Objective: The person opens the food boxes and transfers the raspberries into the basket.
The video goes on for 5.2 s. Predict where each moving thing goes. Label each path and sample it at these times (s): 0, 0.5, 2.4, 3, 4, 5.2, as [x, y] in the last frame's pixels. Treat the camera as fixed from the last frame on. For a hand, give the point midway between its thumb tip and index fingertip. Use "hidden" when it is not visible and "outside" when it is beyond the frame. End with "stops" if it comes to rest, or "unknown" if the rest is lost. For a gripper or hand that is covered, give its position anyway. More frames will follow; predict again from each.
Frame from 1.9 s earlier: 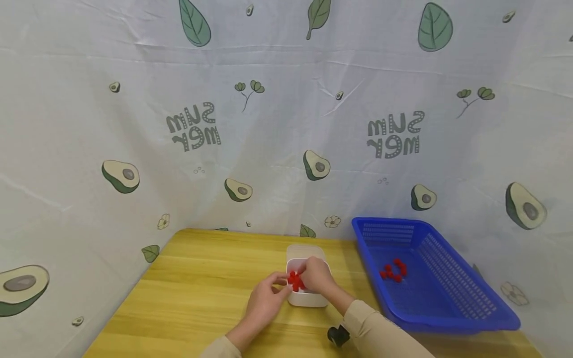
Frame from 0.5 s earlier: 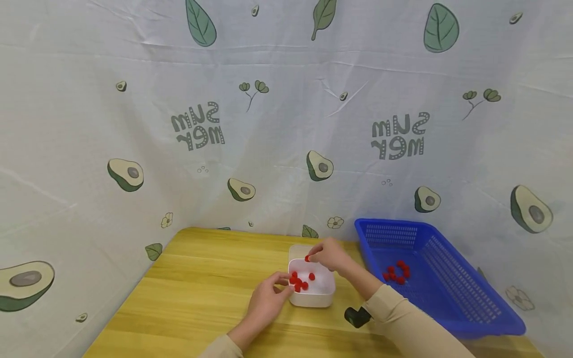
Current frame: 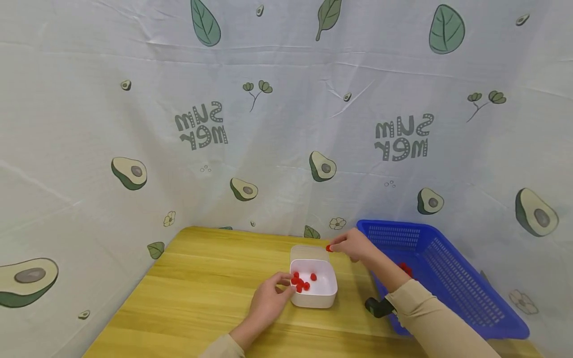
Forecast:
red raspberry: [329, 248] [356, 240] [402, 267] hidden hidden hidden
right hand: [340, 251] [370, 242] unknown

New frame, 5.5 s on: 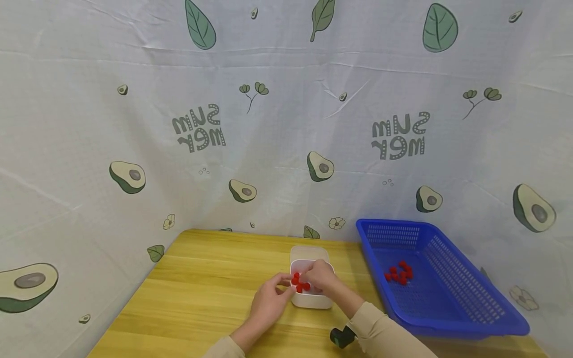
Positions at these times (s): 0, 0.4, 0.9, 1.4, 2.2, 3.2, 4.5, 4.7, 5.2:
red raspberry: [302, 283] [302, 283] [301, 283] [302, 282] [313, 261] [359, 240] [401, 259] [398, 259] [389, 258]
right hand: [311, 282] [311, 282] [313, 282] [313, 281] [324, 261] [370, 241] [419, 261] [417, 259] [387, 245]

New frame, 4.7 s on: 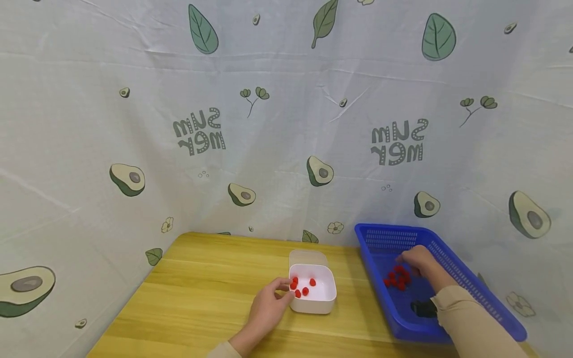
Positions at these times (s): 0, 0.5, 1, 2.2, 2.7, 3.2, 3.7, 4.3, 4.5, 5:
right hand: [415, 265] [385, 251] [357, 247] [312, 274] [306, 286] stops

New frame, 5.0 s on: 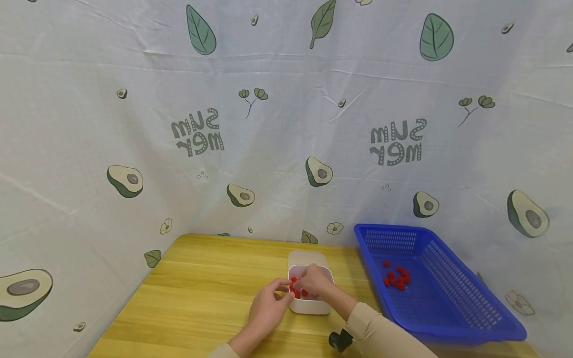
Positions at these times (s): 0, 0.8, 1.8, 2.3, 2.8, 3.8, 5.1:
red raspberry: [294, 286] [299, 276] [337, 252] [363, 247] [380, 253] [396, 266] hidden
right hand: [306, 290] [312, 281] [351, 255] [379, 250] [399, 259] [412, 267] [337, 255]

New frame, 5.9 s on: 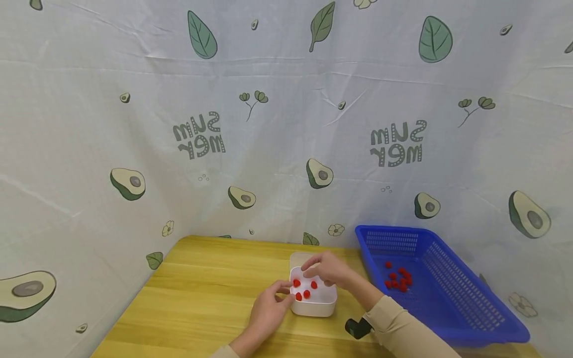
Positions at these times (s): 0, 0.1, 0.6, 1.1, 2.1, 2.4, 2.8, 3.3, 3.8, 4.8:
red raspberry: [299, 296] [299, 296] [299, 296] [299, 296] [299, 295] [299, 293] [302, 283] [315, 271] [336, 258] [384, 253]
right hand: [313, 276] [312, 278] [306, 287] [306, 295] [308, 298] [307, 296] [311, 285] [325, 273] [347, 259] [395, 257]

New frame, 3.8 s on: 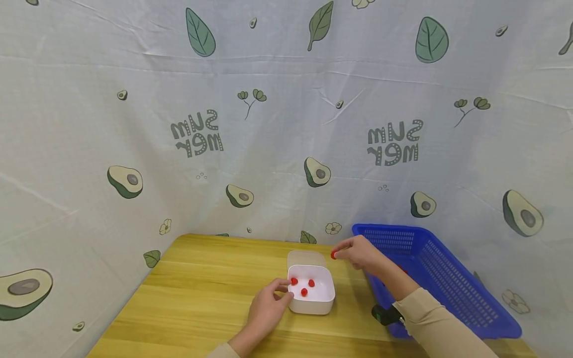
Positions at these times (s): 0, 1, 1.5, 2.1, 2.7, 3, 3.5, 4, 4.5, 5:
red raspberry: [333, 256] [380, 251] [394, 260] [398, 269] hidden hidden hidden hidden hidden hidden
right hand: [344, 257] [391, 255] [407, 264] [403, 261] [367, 252] [349, 258] [331, 268] [319, 273] [313, 279] [310, 285]

